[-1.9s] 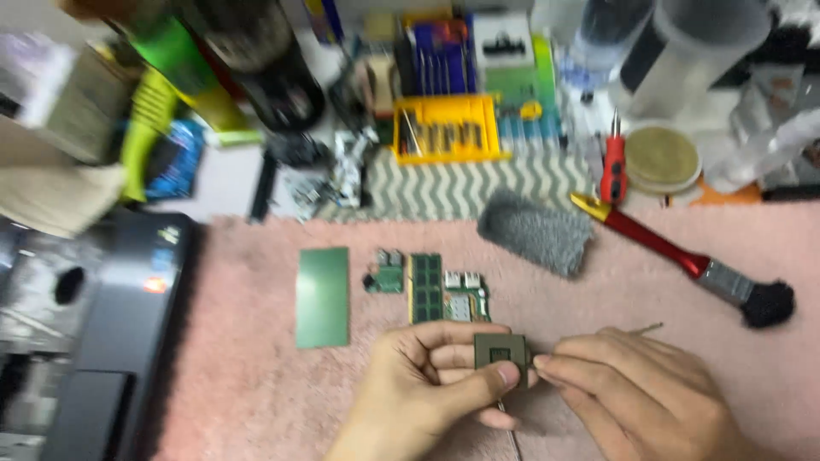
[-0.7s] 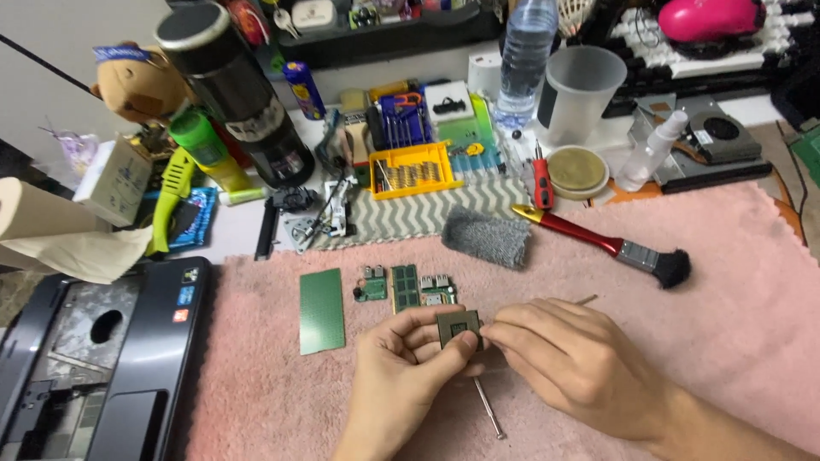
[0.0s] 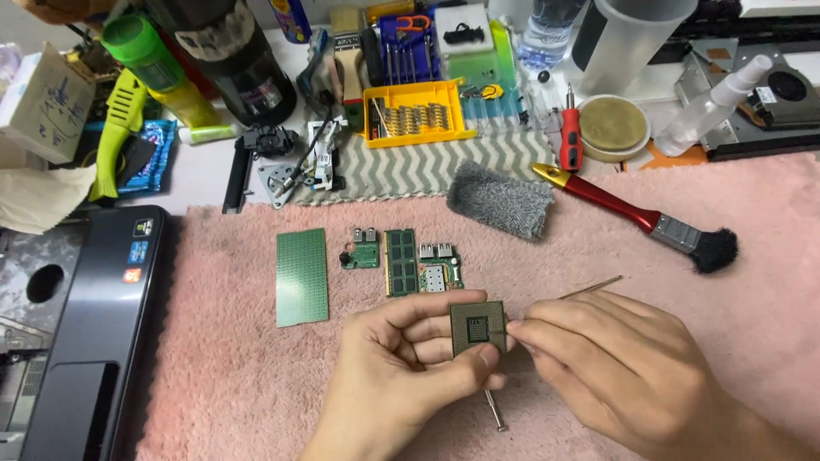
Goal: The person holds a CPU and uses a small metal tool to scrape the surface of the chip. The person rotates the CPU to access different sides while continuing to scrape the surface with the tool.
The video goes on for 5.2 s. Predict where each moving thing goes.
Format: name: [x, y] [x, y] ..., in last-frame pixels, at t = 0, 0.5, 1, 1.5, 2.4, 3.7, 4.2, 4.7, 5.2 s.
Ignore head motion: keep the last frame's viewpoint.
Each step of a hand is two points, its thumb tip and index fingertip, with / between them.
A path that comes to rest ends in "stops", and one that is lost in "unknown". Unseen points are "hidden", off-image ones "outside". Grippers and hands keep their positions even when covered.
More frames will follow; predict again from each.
small dark metal scraping tool: [504, 332] [508, 336] [517, 331] [519, 327] [509, 339] [512, 340] [512, 339] [517, 332] [525, 326]
left hand: [494, 362]/[486, 305] [499, 370]/[491, 309] [495, 360]/[488, 308] [492, 354]/[488, 302] [500, 364]/[497, 315] [500, 363]/[499, 317] [501, 364]/[502, 316] [494, 354]/[493, 306] [492, 350]/[494, 311]
right hand: [531, 349]/[517, 325] [536, 353]/[521, 332] [546, 346]/[530, 328] [547, 342]/[533, 322] [539, 348]/[520, 332] [540, 343]/[526, 335] [547, 345]/[527, 335] [551, 337]/[530, 326] [559, 330]/[539, 320]

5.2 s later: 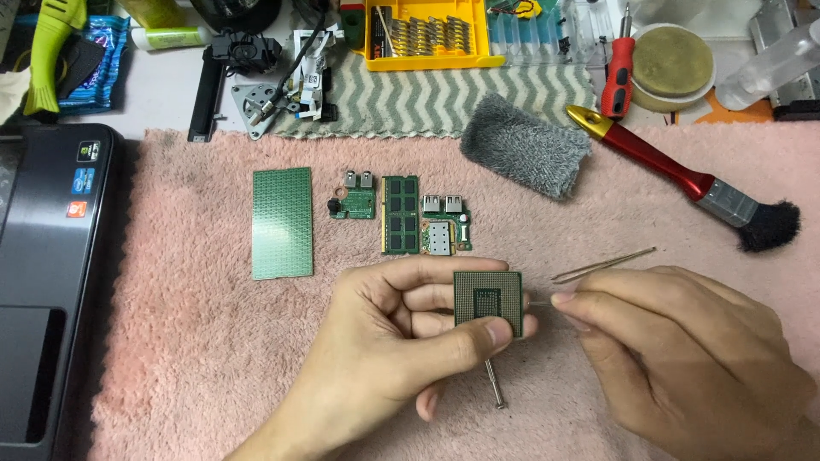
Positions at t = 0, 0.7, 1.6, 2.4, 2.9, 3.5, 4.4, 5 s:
small dark metal scraping tool: [543, 302] [544, 304] [539, 312] [533, 309] [530, 312] [533, 316] [531, 317] [539, 306]
right hand: [585, 309]/[561, 296] [582, 313]/[561, 292] [580, 304]/[552, 301] [574, 309]/[544, 301] [575, 310]/[541, 310] [594, 310]/[543, 313] [569, 317]/[545, 310] [578, 311]/[556, 297]

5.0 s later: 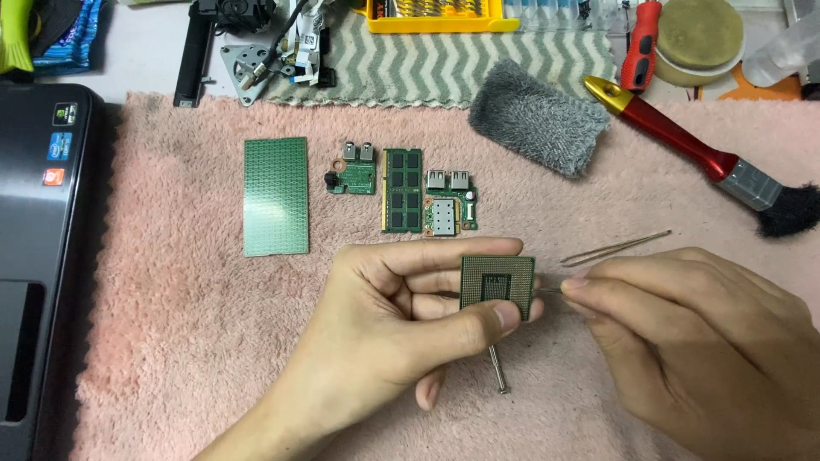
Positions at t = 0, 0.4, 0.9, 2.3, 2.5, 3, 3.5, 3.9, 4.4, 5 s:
small dark metal scraping tool: [552, 291] [552, 289] [551, 291] [535, 297] [534, 298] [531, 298] [531, 301] [533, 302] [545, 294] [546, 293]
left hand: [512, 316]/[523, 253] [513, 318]/[524, 254] [511, 318]/[522, 252] [523, 331]/[530, 263] [523, 330]/[529, 266] [523, 328]/[528, 265] [526, 328]/[530, 270] [526, 328]/[534, 268] [521, 321]/[527, 258] [521, 323]/[528, 260]
right hand: [594, 297]/[571, 282] [599, 300]/[572, 282] [599, 298]/[568, 282] [582, 309]/[548, 293] [577, 313]/[546, 293] [567, 305]/[546, 298] [579, 297]/[549, 294] [581, 300]/[553, 297] [578, 297]/[563, 283] [582, 297]/[564, 285]

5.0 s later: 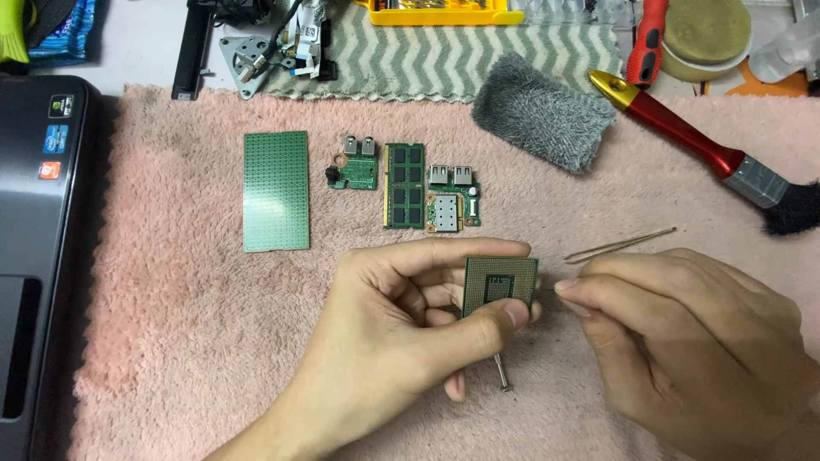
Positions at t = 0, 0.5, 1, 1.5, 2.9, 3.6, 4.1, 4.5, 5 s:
small dark metal scraping tool: [550, 289] [550, 286] [548, 289] [548, 287] [535, 298] [536, 298] [546, 289] [555, 284] [547, 291]
right hand: [586, 294]/[568, 282] [582, 285]/[571, 277] [584, 289]/[567, 279] [580, 286]/[563, 274] [575, 291]/[555, 293] [578, 294]/[556, 293] [583, 289]/[568, 286] [594, 285]/[573, 276] [581, 291]/[564, 280]

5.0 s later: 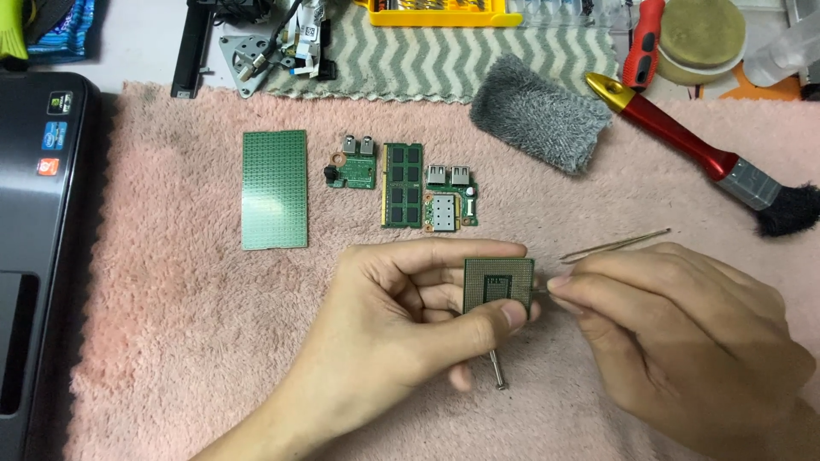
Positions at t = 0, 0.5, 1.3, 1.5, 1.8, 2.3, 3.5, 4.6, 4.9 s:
square green CPU chip: [498, 288] [501, 278] [415, 240] [417, 244] [418, 243] [437, 254] [512, 295] [514, 320] [510, 309]
small dark metal scraping tool: [542, 289] [545, 277] [548, 256] [554, 259] [547, 260] [556, 272] stops
left hand: [519, 322]/[527, 261] [514, 326]/[519, 243] [378, 188]/[414, 151] [383, 200]/[421, 152] [386, 211]/[425, 147] [407, 231]/[466, 171] [512, 310]/[536, 243] [529, 328]/[543, 265] [522, 316]/[531, 257]
right hand: [575, 290]/[558, 279] [566, 271]/[564, 271] [538, 296]/[532, 270] [530, 294]/[526, 272] [520, 298]/[515, 271] [711, 162]/[714, 161] [553, 293]/[540, 290] [558, 323]/[552, 326] [555, 315]/[543, 312]

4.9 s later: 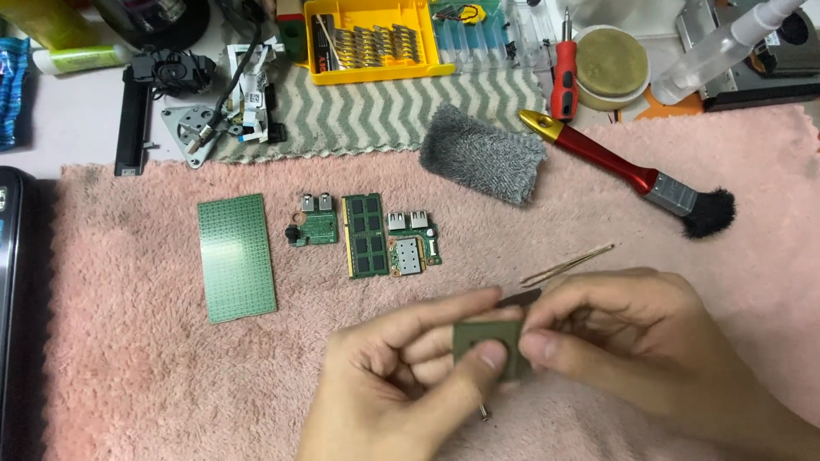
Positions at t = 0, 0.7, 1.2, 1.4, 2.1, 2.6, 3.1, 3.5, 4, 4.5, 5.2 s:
square green CPU chip: [488, 351] [433, 283] [450, 303] [453, 306] [452, 307] [455, 310] [458, 315] [456, 313] [458, 312] [464, 315] [473, 318]
small dark metal scraping tool: [519, 300] [544, 292] [549, 313] [534, 318] [532, 322] [527, 324] [525, 332] [523, 330] [521, 328] [522, 332] [517, 334]
left hand: [500, 360]/[500, 299] [448, 305]/[436, 261] [456, 315]/[471, 304] [457, 319]/[475, 306] [457, 315]/[474, 317] [460, 317]/[484, 314] [462, 323]/[479, 325] [461, 323]/[479, 321] [463, 325]/[484, 317] [470, 327]/[494, 315] [460, 321]/[495, 322]
right hand: [529, 350]/[518, 348] [516, 314]/[518, 292] [562, 323]/[542, 301] [545, 336]/[530, 313] [537, 334]/[527, 314] [536, 339]/[521, 319] [539, 344]/[522, 331] [541, 338]/[518, 325] [540, 334]/[518, 321] [544, 342]/[527, 323] [541, 344]/[521, 324]

